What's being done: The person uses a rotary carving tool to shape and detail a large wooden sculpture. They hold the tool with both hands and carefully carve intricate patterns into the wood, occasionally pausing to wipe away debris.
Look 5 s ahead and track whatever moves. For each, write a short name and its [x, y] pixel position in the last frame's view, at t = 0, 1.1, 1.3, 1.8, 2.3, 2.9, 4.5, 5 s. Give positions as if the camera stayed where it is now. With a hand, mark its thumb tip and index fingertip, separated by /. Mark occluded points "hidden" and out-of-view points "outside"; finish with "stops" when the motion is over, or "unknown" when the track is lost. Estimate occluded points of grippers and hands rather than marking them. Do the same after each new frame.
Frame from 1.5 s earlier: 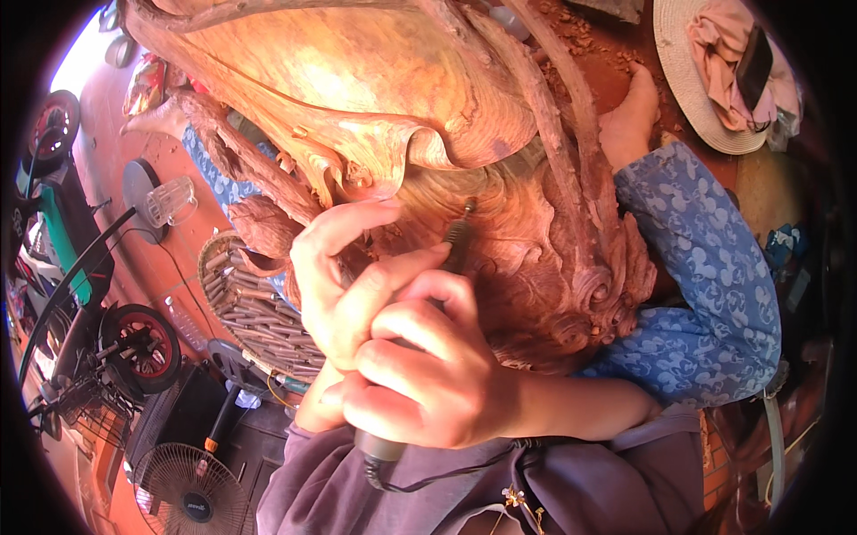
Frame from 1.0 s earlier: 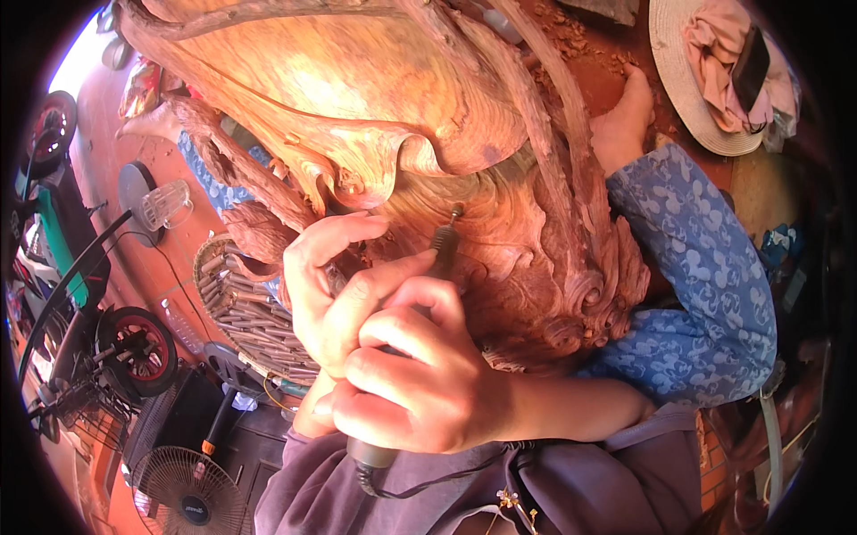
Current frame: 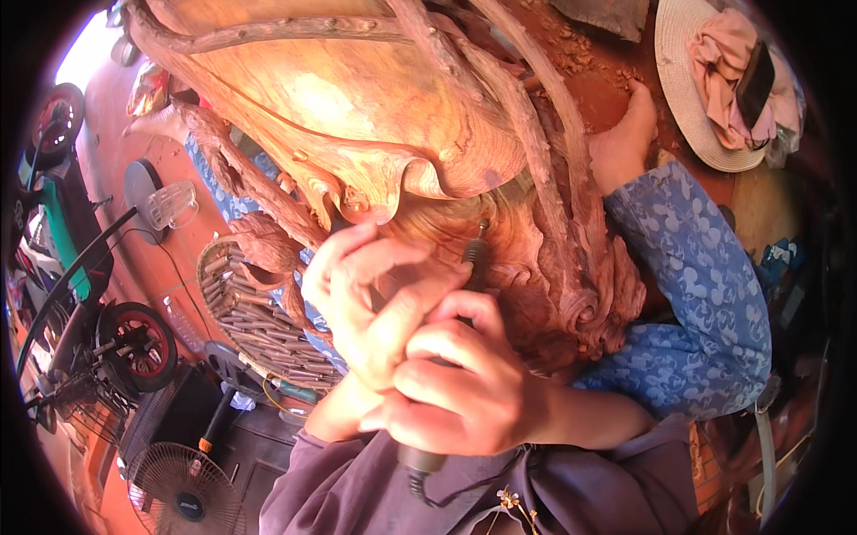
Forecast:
dark rotary carving tool: [449, 348] [564, 353] [560, 350] [555, 330] [545, 349] [534, 335] [447, 351] [425, 345]
left hand: [462, 304]/[451, 275] [515, 330]/[533, 258] [508, 326]/[525, 255] [505, 309]/[518, 231] [502, 329]/[517, 258] [485, 316]/[505, 243] [465, 302]/[437, 259] [438, 302]/[414, 255]
right hand: [392, 415]/[413, 411] [531, 330]/[530, 314] [522, 324]/[523, 303] [515, 303]/[521, 272] [511, 334]/[513, 313] [506, 314]/[503, 292] [393, 423]/[404, 419] [370, 420]/[393, 419]

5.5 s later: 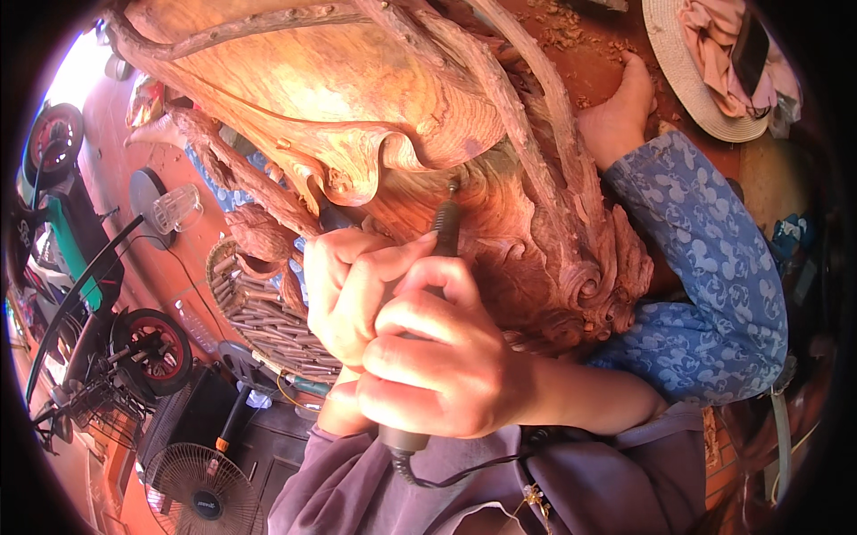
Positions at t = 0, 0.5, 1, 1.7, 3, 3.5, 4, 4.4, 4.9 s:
dark rotary carving tool: [424, 321] [413, 327] [388, 327] [387, 328] [413, 358] [437, 390] [428, 411] [444, 444] [482, 430]
left hand: [436, 280]/[415, 235] [429, 267]/[410, 236] [401, 251]/[382, 241] [398, 247]/[381, 230] [454, 310]/[411, 290] [479, 346]/[426, 342] [465, 363]/[409, 372] [445, 401]/[402, 429] [474, 390]/[453, 403]
right hand: [359, 401]/[369, 390] [348, 407]/[350, 394] [317, 407]/[327, 396] [314, 402]/[324, 391] [354, 439]/[370, 432] [388, 451]/[390, 447] [400, 471]/[392, 464] [440, 462]/[428, 474] [468, 449]/[460, 452]

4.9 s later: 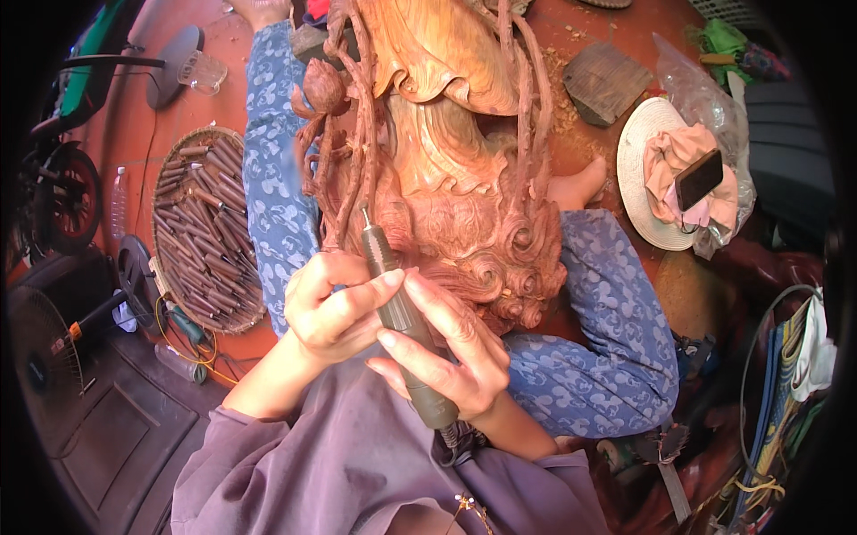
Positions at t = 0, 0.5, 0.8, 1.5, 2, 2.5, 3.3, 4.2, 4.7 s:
dark rotary carving tool: [406, 328] [471, 317] [510, 304] [463, 337] [437, 331] [427, 290] [474, 320] [487, 347] [525, 246]
left hand: [402, 300]/[398, 274] [456, 313]/[473, 277] [465, 272]/[458, 249] [459, 317]/[475, 313] [437, 317]/[450, 308] [420, 267]/[435, 270] [471, 303]/[485, 302] [492, 313]/[509, 343] [519, 222]/[524, 254]
right hand: [379, 354]/[385, 330] [445, 317]/[457, 296] [471, 323]/[491, 301] [448, 352]/[440, 334] [445, 389]/[459, 330] [449, 350]/[450, 304] [445, 354]/[479, 312] [463, 335]/[510, 299] [496, 227]/[527, 192]

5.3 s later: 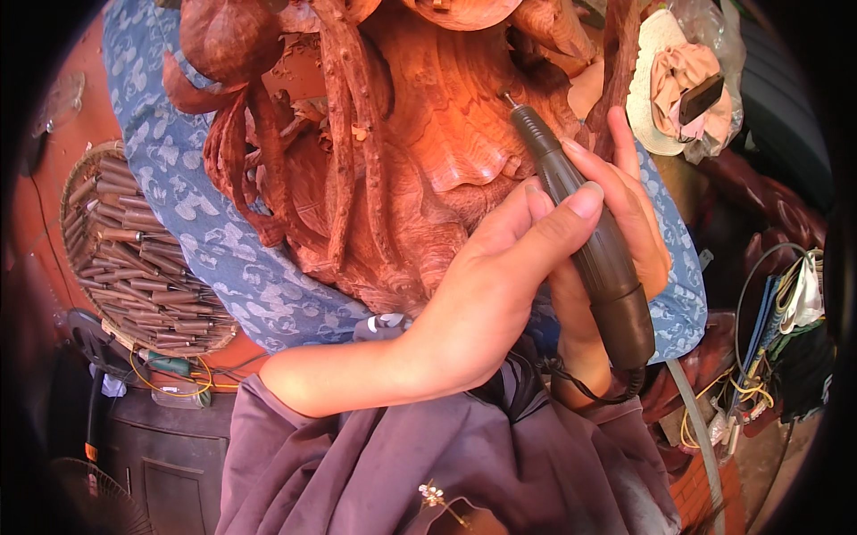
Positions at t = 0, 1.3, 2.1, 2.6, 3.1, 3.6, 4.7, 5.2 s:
dark rotary carving tool: [592, 234] [680, 259] [756, 249] [753, 238] [743, 213] [746, 221] [715, 274] [696, 277]
right hand: [535, 211]/[574, 146] [661, 233]/[691, 195] [742, 185]/[758, 151] [735, 180]/[753, 145] [724, 171]/[746, 139] [710, 186]/[734, 149] [704, 258]/[725, 223] [695, 277]/[704, 233]

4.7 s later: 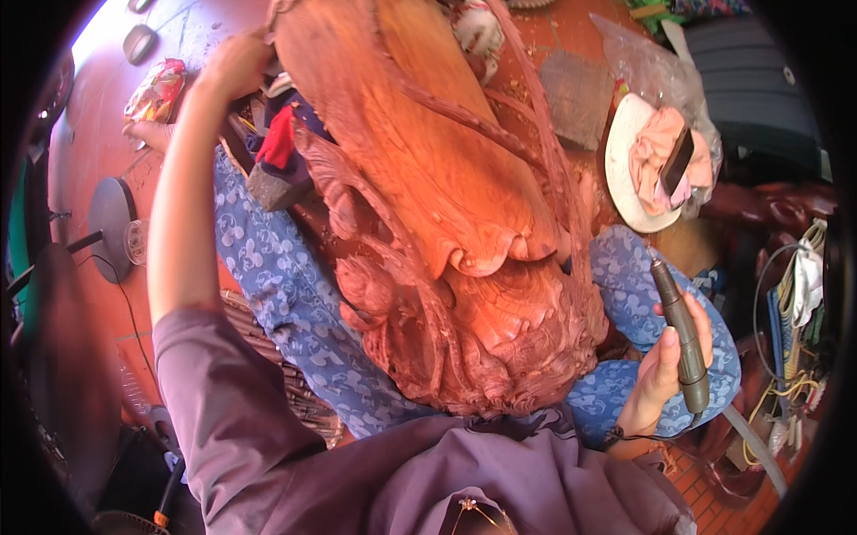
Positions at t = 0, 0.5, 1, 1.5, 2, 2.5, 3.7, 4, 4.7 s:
dark rotary carving tool: [682, 337] [682, 338] [681, 344] [676, 340] [680, 338] [680, 340] [666, 361] [590, 375] [549, 358]
small dark piece of sandpaper: hidden [285, 323] [440, 244] [454, 252] [481, 249] [482, 246] hidden hidden hidden
left hand: [251, 67]/[260, 59] [324, 321]/[270, 285] [443, 255]/[447, 237] [473, 271]/[469, 254] [485, 263]/[479, 237] [480, 262]/[471, 227] [491, 398]/[491, 379] [529, 398]/[524, 333] [497, 368]/[502, 305]
right hand: [666, 332]/[687, 294] [678, 340]/[686, 299] [676, 347]/[684, 303] [671, 345]/[679, 300] [676, 342]/[681, 298] [675, 345]/[680, 298] [653, 373]/[670, 319] [550, 360]/[578, 337] [510, 337]/[523, 306]

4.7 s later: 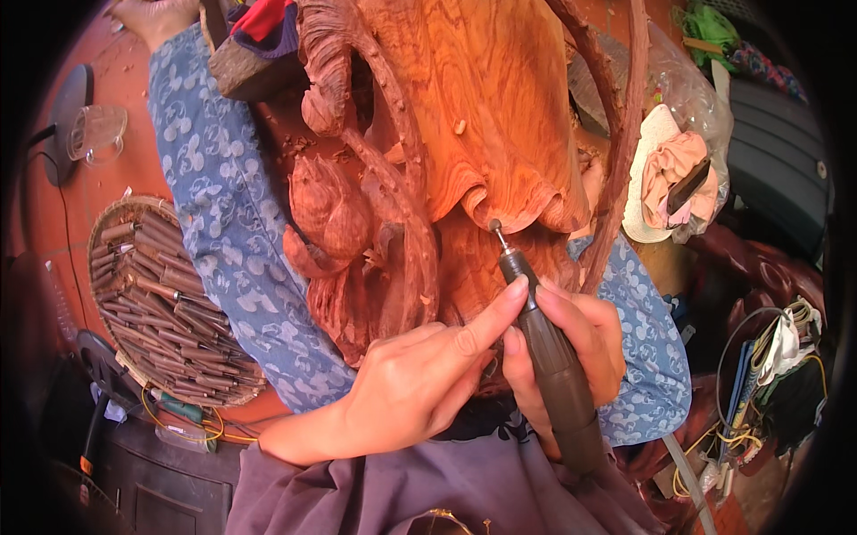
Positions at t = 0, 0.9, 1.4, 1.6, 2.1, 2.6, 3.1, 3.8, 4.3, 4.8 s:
dark rotary carving tool: [554, 361] [556, 372] [558, 364] [572, 360] [569, 361] [545, 353] [553, 357] [547, 354] [547, 352] [602, 385]
left hand: [475, 356]/[514, 278] [476, 367]/[519, 293] [478, 362]/[522, 285] [485, 358]/[526, 286] [483, 357]/[526, 283] [468, 350]/[508, 274] [472, 356]/[516, 280] [470, 350]/[501, 276] [472, 348]/[511, 272] [486, 359]/[509, 331]
right hand: [507, 322]/[542, 288] [510, 335]/[546, 300] [510, 326]/[547, 295] [528, 320]/[565, 291] [521, 323]/[558, 291] [498, 319]/[534, 281] [505, 321]/[541, 288] [500, 319]/[532, 286] [499, 317]/[533, 282] [558, 368]/[606, 333]

